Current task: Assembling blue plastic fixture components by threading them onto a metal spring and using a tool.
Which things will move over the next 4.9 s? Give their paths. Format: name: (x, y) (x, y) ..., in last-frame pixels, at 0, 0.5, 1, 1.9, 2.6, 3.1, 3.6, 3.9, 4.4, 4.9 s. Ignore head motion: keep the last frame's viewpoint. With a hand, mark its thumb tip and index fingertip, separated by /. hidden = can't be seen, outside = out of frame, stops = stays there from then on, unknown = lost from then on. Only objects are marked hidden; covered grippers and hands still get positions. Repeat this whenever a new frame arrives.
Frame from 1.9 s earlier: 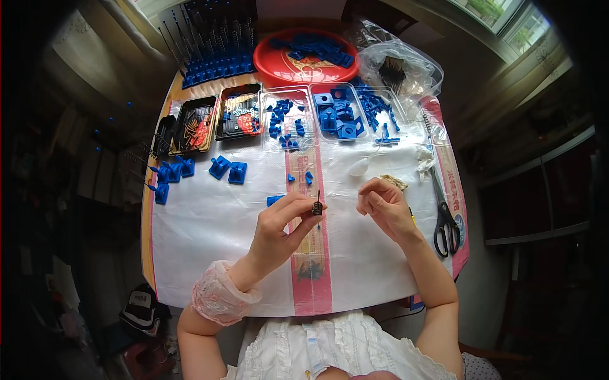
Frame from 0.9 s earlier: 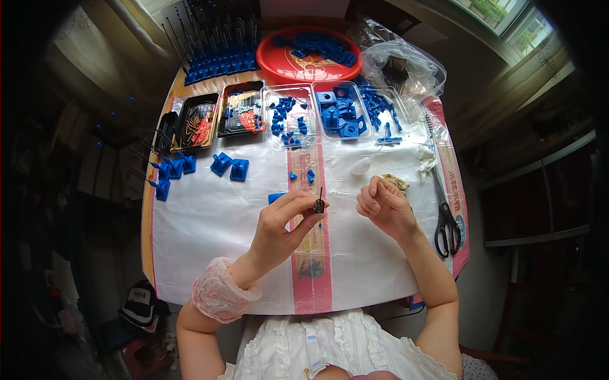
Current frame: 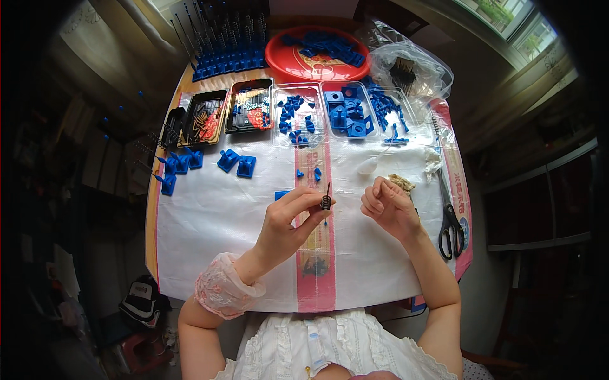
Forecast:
metal rod with black coil spring: (326, 202) (326, 201) (345, 214) (366, 205) (381, 184) (347, 209) stops
small blue plastic cone: hidden hidden hidden hidden hidden (303, 192) (298, 189) (298, 189) (299, 189) (316, 201)
left hand: (325, 213)/(330, 201) (326, 212)/(331, 200) (340, 224)/(346, 209) (311, 183)/(315, 177) (333, 191)/(333, 184) (292, 189)/(303, 181) (287, 187)/(297, 180) (288, 187)/(298, 180) (291, 191)/(295, 181) (310, 208)/(315, 193)
right hand: (384, 181)/(379, 194) (365, 199)/(360, 202) (334, 225)/(335, 218) (346, 219)/(350, 216) (375, 202)/(383, 201) (368, 220)/(374, 220) (370, 218)/(377, 219) stops

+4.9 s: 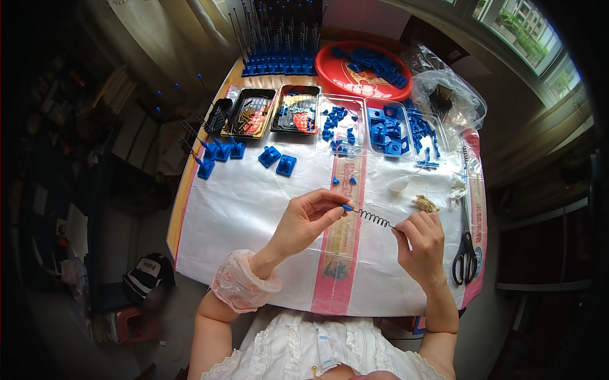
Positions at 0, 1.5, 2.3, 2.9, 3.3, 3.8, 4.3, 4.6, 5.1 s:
metal rod with black coil spring: (378, 219) (378, 222) (361, 199) (363, 202) (369, 210) (370, 210) (376, 210) (375, 225) (373, 248)
small blue plastic cone: (347, 207) (350, 213) (322, 188) (327, 193) (335, 208) (335, 207) (339, 208) (350, 220) (348, 244)
left hand: (341, 212)/(347, 200) (343, 216)/(348, 202) (305, 182)/(313, 180) (310, 188)/(316, 186) (325, 209)/(325, 204) (323, 206)/(323, 204) (326, 206)/(328, 202) (340, 218)/(344, 214) (339, 237)/(335, 235)
right hand: (396, 230)/(402, 234) (398, 229)/(400, 232) (420, 225)/(427, 212) (420, 222)/(421, 217) (418, 219)/(417, 215) (425, 220)/(424, 218) (435, 219)/(433, 220) (439, 204)/(434, 204) (399, 196)/(409, 179)

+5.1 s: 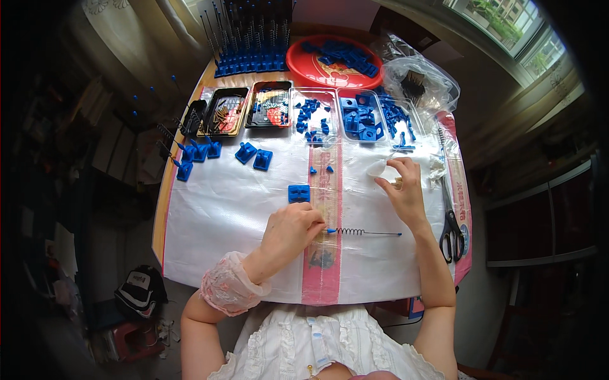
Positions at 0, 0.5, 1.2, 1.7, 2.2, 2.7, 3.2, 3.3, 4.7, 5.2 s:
small blue plastic cone: (331, 231) (330, 245) stops
white glue bottle with thin nozzle: (378, 168) (376, 167) (398, 175) (380, 184) (372, 193) stops
left hand: (322, 225)/(318, 224) (323, 236)/(317, 231) (298, 202)/(296, 186) stops
right hand: (378, 181)/(387, 163) (376, 172)/(385, 163) (404, 181)/(397, 170) (394, 183)/(382, 182) (381, 190)/(376, 191) (378, 192)/(377, 192) stops

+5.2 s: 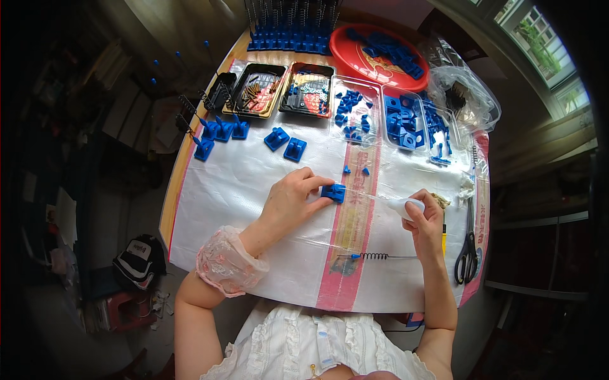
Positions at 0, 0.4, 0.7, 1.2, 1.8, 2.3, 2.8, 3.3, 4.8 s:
metal rod with black coil spring: (381, 256) (381, 256) (381, 256) (381, 256) (381, 256) (381, 256) (381, 256) (382, 258) (401, 226)
small blue plastic cone: (355, 256) (355, 256) (355, 256) (355, 256) (355, 256) (355, 256) (355, 256) (356, 258) (368, 239)
white glue bottle with thin nozzle: (408, 208) (410, 207) (408, 207) (409, 207) (422, 192) (447, 184) (433, 176) (414, 179) (410, 182)
left hand: (328, 201)/(331, 184) (329, 201)/(331, 184) (328, 202)/(331, 184) (328, 201)/(331, 183) (329, 201)/(331, 184) (330, 200)/(332, 183) (326, 199)/(328, 179) (336, 252)/(333, 243) (359, 243)/(362, 239)
right hand: (407, 202)/(408, 207) (413, 200)/(414, 205) (410, 202)/(411, 205) (409, 201)/(412, 206) (425, 192)/(420, 187) (444, 187)/(443, 177) (422, 177)/(428, 166) (403, 185)/(412, 175) (387, 247)/(392, 235)

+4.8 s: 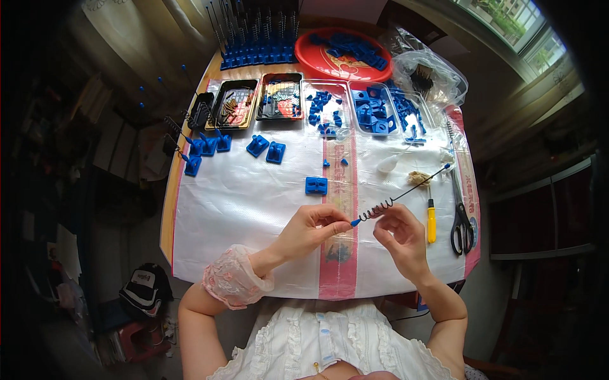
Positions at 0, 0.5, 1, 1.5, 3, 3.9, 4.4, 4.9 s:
metal rod with black coil spring: (384, 205) (381, 191) (379, 180) (382, 167) (353, 155) (347, 160) (349, 157) hidden
small blue plastic cone: (355, 222) (353, 210) (351, 204) (351, 190) (329, 174) hidden hidden hidden
left hand: (348, 228)/(351, 225) (346, 217)/(349, 213) (345, 213)/(347, 208) (334, 199)/(332, 185) unknown
right hand: (374, 227)/(377, 214) (357, 212)/(358, 197) (354, 202)/(355, 191) (354, 191)/(355, 177) (331, 173)/(332, 164) stops

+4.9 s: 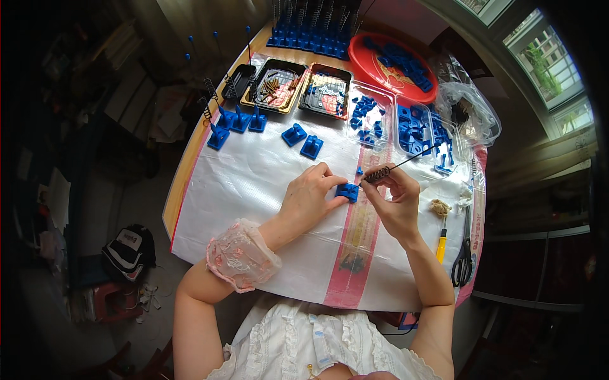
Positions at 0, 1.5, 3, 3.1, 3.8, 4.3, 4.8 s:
metal rod with black coil spring: hidden (380, 175) (368, 173) stops

